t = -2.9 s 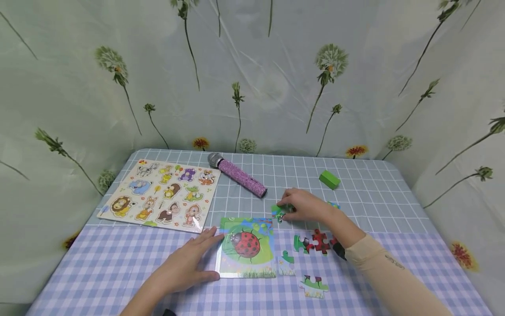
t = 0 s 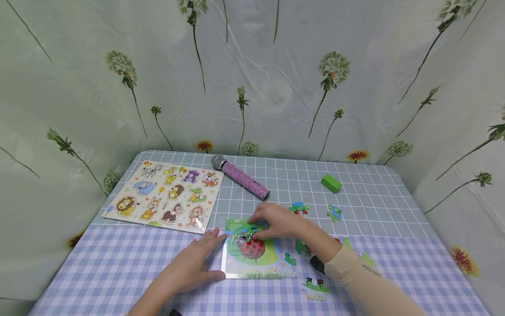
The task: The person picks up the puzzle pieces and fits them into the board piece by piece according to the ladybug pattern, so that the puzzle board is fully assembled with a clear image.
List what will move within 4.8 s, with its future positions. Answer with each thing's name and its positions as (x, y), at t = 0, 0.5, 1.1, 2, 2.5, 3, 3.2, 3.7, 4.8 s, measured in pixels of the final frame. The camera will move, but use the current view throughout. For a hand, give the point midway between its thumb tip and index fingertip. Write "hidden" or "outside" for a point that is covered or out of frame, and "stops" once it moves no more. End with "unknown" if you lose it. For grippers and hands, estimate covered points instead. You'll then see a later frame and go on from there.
green puzzle piece with ladybug eyes: (245, 233) (241, 233) (238, 233) (236, 230) stops
right hand: (248, 233) (243, 234) (239, 233) (236, 235) (235, 235) (234, 234) (234, 235) (234, 235) (243, 220)

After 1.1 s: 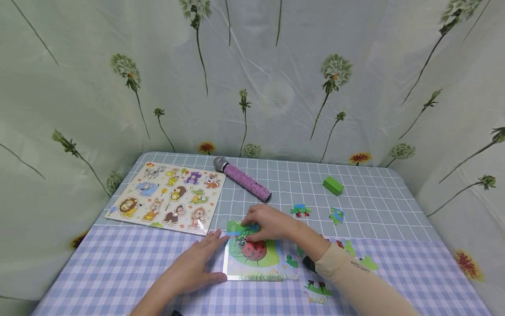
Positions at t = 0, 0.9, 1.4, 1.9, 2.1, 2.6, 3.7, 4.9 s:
right hand: (240, 235) (238, 236) (237, 236) (236, 236) (236, 236) (236, 237) (244, 222) (291, 209)

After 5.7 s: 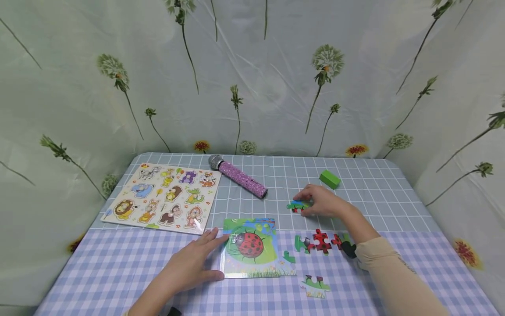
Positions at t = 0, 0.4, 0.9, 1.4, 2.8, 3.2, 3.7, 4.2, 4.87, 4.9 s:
blue, green and red puzzle piece: (297, 206) (298, 206) (298, 206) (298, 206) (293, 208) (290, 210) (283, 213) (273, 221) (260, 227) (259, 227)
right hand: (295, 208) (295, 208) (295, 209) (295, 209) (291, 211) (288, 213) (280, 216) (271, 223) (260, 230) (259, 230)

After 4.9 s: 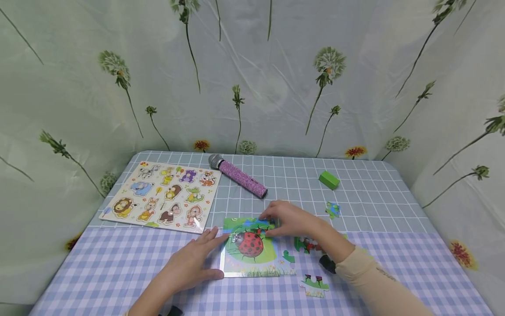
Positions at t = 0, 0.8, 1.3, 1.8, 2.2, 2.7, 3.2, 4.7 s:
blue, green and red puzzle piece: (260, 226) (254, 228) (251, 228) (249, 227) stops
right hand: (259, 230) (251, 232) (247, 233) (246, 233) (245, 233) (245, 233) (245, 233) (258, 224)

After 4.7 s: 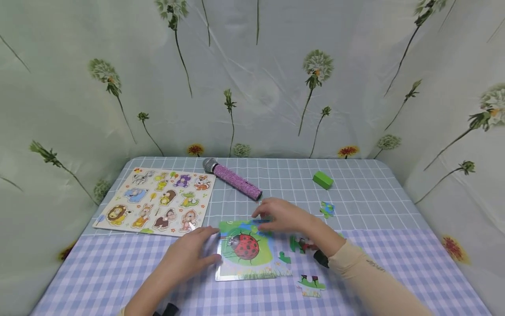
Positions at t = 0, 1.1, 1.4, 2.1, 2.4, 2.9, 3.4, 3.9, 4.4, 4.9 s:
left hand: (217, 247) (236, 259) stops
right hand: (253, 226) (314, 206) (316, 205) (320, 205) (323, 209) stops

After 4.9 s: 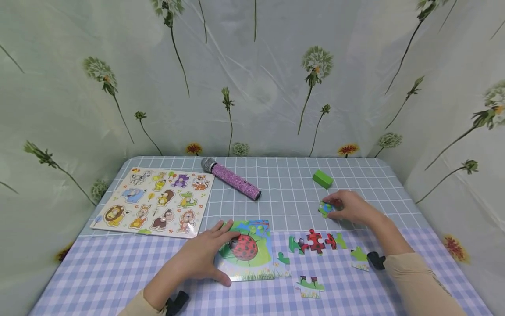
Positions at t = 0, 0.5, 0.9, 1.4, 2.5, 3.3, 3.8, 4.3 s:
blue and green corner puzzle piece: (325, 209) (317, 211) (309, 212) (293, 216) (267, 228) (262, 229) stops
right hand: (323, 212) (315, 212) (307, 213) (291, 218) (265, 231) (261, 233) stops

